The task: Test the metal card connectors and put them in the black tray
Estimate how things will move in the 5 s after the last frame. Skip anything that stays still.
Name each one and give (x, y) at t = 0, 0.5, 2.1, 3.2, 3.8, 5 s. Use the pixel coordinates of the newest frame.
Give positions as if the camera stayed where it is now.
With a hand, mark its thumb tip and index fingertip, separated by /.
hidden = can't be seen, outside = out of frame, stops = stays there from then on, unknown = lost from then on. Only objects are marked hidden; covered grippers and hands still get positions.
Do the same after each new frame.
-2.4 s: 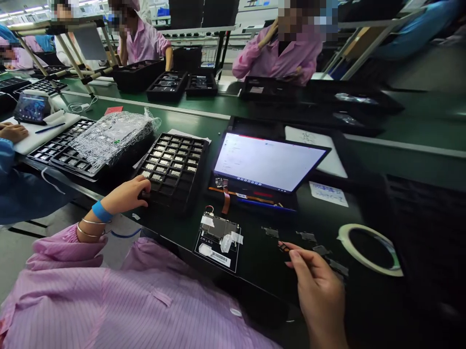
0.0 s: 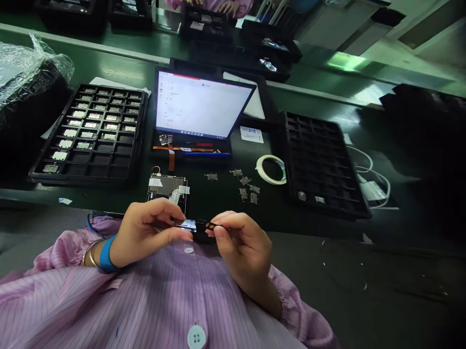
metal card connector: (188, 225) (186, 216) (188, 208) (187, 217) (187, 217) (189, 214)
small black flex cable: (206, 225) (201, 222) hidden (199, 220) (198, 218) (196, 214)
left hand: (192, 235)/(182, 222) (184, 206)/(179, 219) (186, 200)/(180, 210) (188, 210)/(178, 221) (185, 210)/(179, 220) (187, 208)/(182, 217)
right hand: (213, 227)/(213, 231) (206, 220)/(210, 231) unknown

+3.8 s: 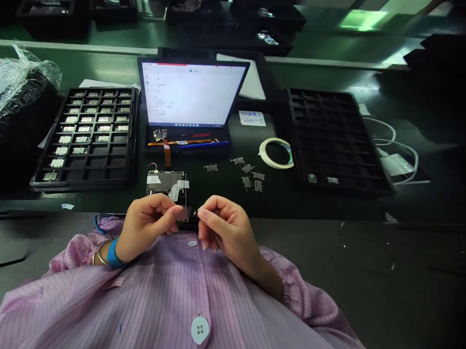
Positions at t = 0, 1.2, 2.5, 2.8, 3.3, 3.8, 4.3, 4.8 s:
metal card connector: (183, 213) (185, 209) (187, 215) (188, 218) (187, 217) (194, 170) (193, 173) (191, 176)
small black flex cable: (195, 213) (193, 209) hidden hidden hidden hidden hidden (184, 174)
left hand: (181, 206)/(176, 217) (183, 203)/(179, 213) (192, 213)/(190, 217) (192, 215)/(191, 218) (190, 215)/(190, 216) (182, 191)/(185, 180) stops
right hand: (199, 209)/(205, 218) (192, 207)/(195, 214) (191, 213)/(195, 221) (193, 215)/(197, 223) (189, 214)/(192, 220) (200, 172)/(201, 174) (197, 171)/(200, 171) (194, 171)/(190, 171)

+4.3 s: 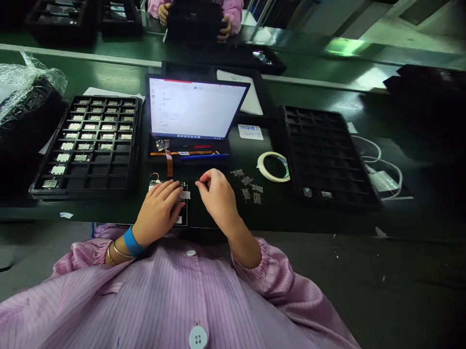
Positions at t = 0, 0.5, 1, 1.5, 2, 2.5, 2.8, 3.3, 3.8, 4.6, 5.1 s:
left hand: (182, 201)/(185, 189) (182, 202)/(185, 189) (182, 202)/(185, 189) (182, 202)/(185, 189) (180, 202)/(188, 189) (180, 202)/(186, 188) (180, 202)/(187, 188) (197, 187)/(200, 179) (196, 189)/(198, 184) (194, 189)/(195, 185) (193, 190)/(196, 184)
right hand: (197, 182)/(201, 182) (195, 181)/(191, 181) (194, 182)/(190, 182) (194, 181)/(190, 181) (194, 181)/(189, 181) (193, 181)/(188, 180) (193, 181)/(190, 179) (204, 183)/(203, 175) (204, 193)/(202, 183) (199, 197)/(198, 184) (201, 195)/(198, 186)

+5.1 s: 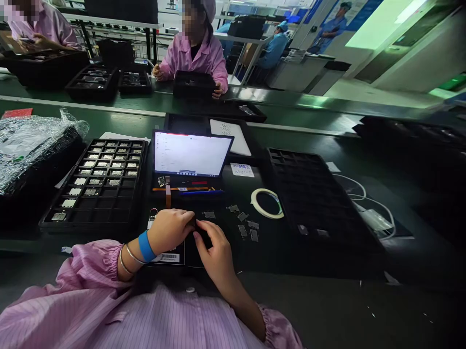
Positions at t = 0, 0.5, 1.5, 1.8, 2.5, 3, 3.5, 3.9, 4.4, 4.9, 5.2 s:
metal card connector: hidden hidden hidden hidden (187, 222) (186, 221) (188, 221) (190, 233) (196, 246) (195, 237) (196, 233)
small black flex cable: hidden hidden hidden hidden (178, 220) (178, 220) (178, 220) (186, 226) (197, 234) (211, 244) (231, 232)
left hand: (190, 226)/(193, 219) (189, 226)/(193, 219) (190, 226)/(193, 221) (189, 226)/(193, 221) (175, 239)/(177, 221) (173, 241)/(177, 223) (173, 240)/(176, 223) (183, 241)/(182, 222) (195, 248)/(203, 237) (195, 241)/(201, 233) (202, 233)/(207, 210)
right hand: (198, 231)/(195, 222) (198, 231)/(194, 222) (198, 231)/(194, 222) (197, 231)/(194, 222) (197, 229)/(195, 218) (192, 228)/(183, 225) (190, 224)/(185, 216) (191, 235)/(185, 225) (197, 240)/(201, 253) (211, 237)/(214, 250) (231, 225)/(229, 231)

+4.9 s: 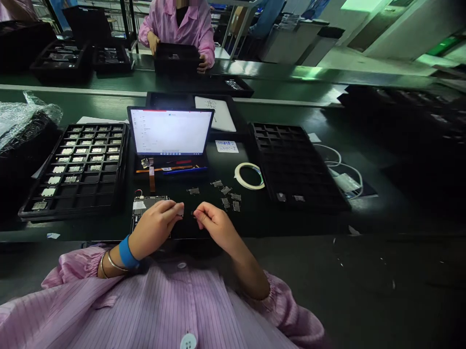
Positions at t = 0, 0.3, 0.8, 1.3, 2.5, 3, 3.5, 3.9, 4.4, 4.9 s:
metal card connector: (71, 179) (71, 179) (60, 174) (59, 179) (108, 193) (156, 218) (158, 222) (160, 223) (157, 228) (159, 231)
small black flex cable: (194, 215) (213, 203) (208, 200) (208, 201) (189, 206) (171, 221) (173, 223) (175, 225) (172, 231) (171, 233)
left hand: (180, 214)/(185, 207) (188, 207)/(191, 185) (72, 179)/(72, 174) (75, 182)/(71, 181) (110, 197)/(109, 193) (160, 220)/(162, 209) (162, 228)/(164, 211) (163, 233)/(166, 213) (159, 220)/(156, 236) (161, 223)/(157, 238)
right hand: (195, 209)/(198, 220) (213, 197)/(213, 203) (209, 199)/(210, 203) (210, 199)/(211, 203) (193, 203)/(194, 212) (175, 217)/(178, 229) (175, 220)/(180, 231) (177, 220)/(182, 230) (175, 227)/(180, 237) (173, 228)/(179, 238)

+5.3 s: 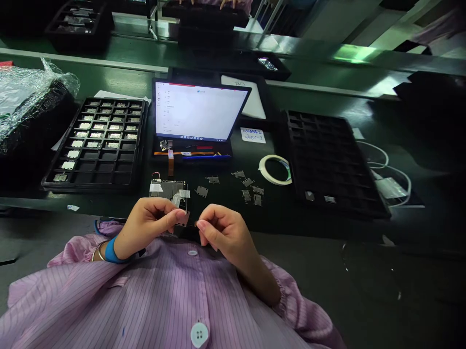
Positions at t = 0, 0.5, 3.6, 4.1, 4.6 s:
metal card connector: (183, 218) (185, 221) (191, 242) (191, 235) (195, 195)
small black flex cable: (195, 224) (192, 221) (201, 241) (198, 235) hidden
left hand: (186, 211)/(180, 225) (189, 213)/(182, 226) (180, 239)/(180, 245) (181, 234)/(184, 239) (181, 205)/(182, 186)
right hand: (196, 220)/(202, 229) (194, 217)/(197, 227) (210, 243)/(201, 244) (205, 240)/(196, 233) (200, 195)/(198, 193)

